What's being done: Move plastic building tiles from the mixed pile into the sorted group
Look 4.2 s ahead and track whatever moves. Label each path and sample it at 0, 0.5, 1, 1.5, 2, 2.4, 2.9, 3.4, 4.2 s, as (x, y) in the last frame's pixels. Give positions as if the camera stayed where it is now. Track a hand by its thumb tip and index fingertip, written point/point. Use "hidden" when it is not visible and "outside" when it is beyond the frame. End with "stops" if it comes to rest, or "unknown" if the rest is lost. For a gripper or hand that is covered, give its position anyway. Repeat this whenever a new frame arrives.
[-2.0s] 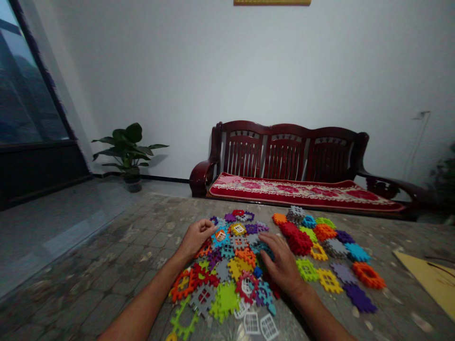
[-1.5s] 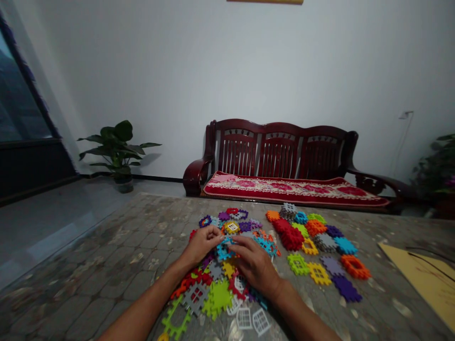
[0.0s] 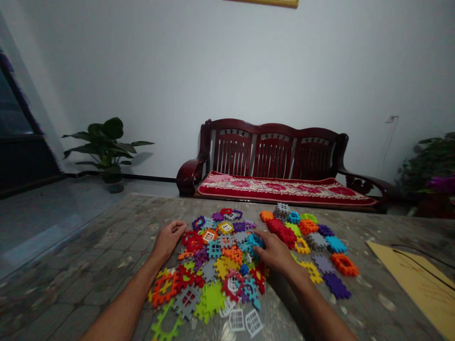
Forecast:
light blue tile with round hole: (255, 242) (255, 242) (288, 213) (294, 211) (293, 212) stops
right hand: (256, 248)/(253, 232) (257, 250)/(250, 230) (287, 222)/(285, 202) (300, 216)/(292, 203) (299, 217)/(290, 207) (298, 217)/(288, 207) unknown

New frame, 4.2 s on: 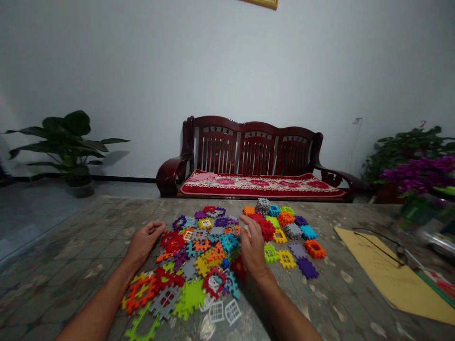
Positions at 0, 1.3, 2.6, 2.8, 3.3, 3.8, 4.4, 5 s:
left hand: (168, 226)/(165, 227) (168, 227)/(166, 229) (169, 227)/(167, 229) (170, 227)/(167, 229) (172, 229)/(171, 230) (175, 230)/(176, 231) (178, 231)/(178, 232) (179, 242)/(180, 237)
right hand: (244, 230)/(239, 218) (266, 226)/(264, 228) (214, 272)/(215, 240) (218, 261)/(215, 247) (231, 241)/(226, 235) (233, 240)/(227, 230) (224, 248)/(219, 238) (206, 279)/(203, 250)

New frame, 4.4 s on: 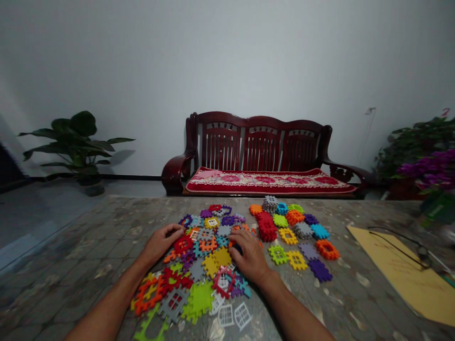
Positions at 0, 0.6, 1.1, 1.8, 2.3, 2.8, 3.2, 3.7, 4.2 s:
solid yellow tile: (218, 260) (210, 266) (214, 251) (226, 239) (225, 239) (224, 239) (224, 239) (224, 239) hidden
solid lime green tile: (200, 296) (200, 296) (200, 296) (200, 296) (200, 296) (200, 296) (199, 295) (197, 288) (220, 248)
left hand: (185, 231)/(185, 231) (186, 242)/(187, 237) (186, 241)/(186, 237) (185, 237)/(185, 235) (184, 237)/(184, 234) (178, 234)/(178, 231) stops
right hand: (232, 248)/(226, 238) (215, 281)/(210, 251) (225, 258)/(214, 253) (245, 238)/(238, 228) (241, 241)/(233, 238) (241, 241)/(234, 239) (205, 298)/(205, 275) (206, 291)/(199, 279) (231, 245)/(224, 237)

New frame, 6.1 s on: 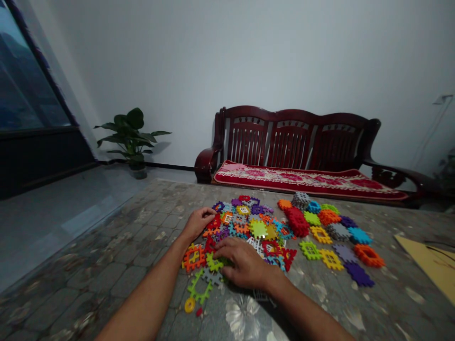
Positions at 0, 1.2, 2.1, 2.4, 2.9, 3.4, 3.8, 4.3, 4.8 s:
lime green window tile: (215, 261) (261, 229) (304, 238) (310, 247) stops
right hand: (224, 271)/(212, 260) (263, 241)/(257, 221) (312, 247)/(301, 230) (326, 257)/(312, 240) (321, 259)/(307, 242) (321, 256)/(309, 247) (317, 249)/(311, 243) (282, 252)/(276, 254) (214, 293)/(215, 259)

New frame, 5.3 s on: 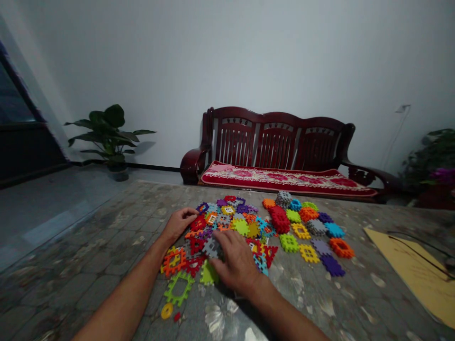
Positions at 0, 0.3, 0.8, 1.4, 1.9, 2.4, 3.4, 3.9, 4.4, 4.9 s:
gray window tile: (212, 247) (243, 223) (243, 222) (241, 219) (241, 222) (242, 221) (271, 198) (284, 195) stops
right hand: (215, 260)/(213, 234) (245, 229)/(249, 211) (251, 235)/(243, 215) (253, 221)/(250, 215) (256, 223)/(250, 211) (251, 237)/(237, 214) (272, 207)/(268, 192) (289, 200)/(285, 186) unknown

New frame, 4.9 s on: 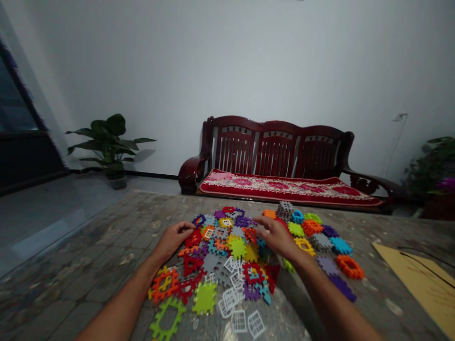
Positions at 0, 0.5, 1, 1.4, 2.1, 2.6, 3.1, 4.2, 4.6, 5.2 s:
solid lime green tile: (237, 246) (236, 247) (238, 252) (233, 267) (233, 269) stops
left hand: (195, 230)/(195, 230) (196, 234)/(196, 228) (195, 230)/(193, 227) (194, 228)/(191, 226) (188, 224)/(188, 223) (196, 229)/(198, 221) (196, 230)/(198, 229) (202, 235)/(204, 232) (202, 236)/(203, 237) (194, 227)/(196, 232)
right hand: (258, 230)/(252, 219) (241, 254)/(237, 237) (245, 254)/(238, 245) (238, 261)/(232, 262) (238, 257)/(231, 250) (236, 259)/(230, 258) (236, 259)/(229, 258) (236, 258)/(229, 257) (236, 257)/(230, 258) (248, 230)/(244, 217)

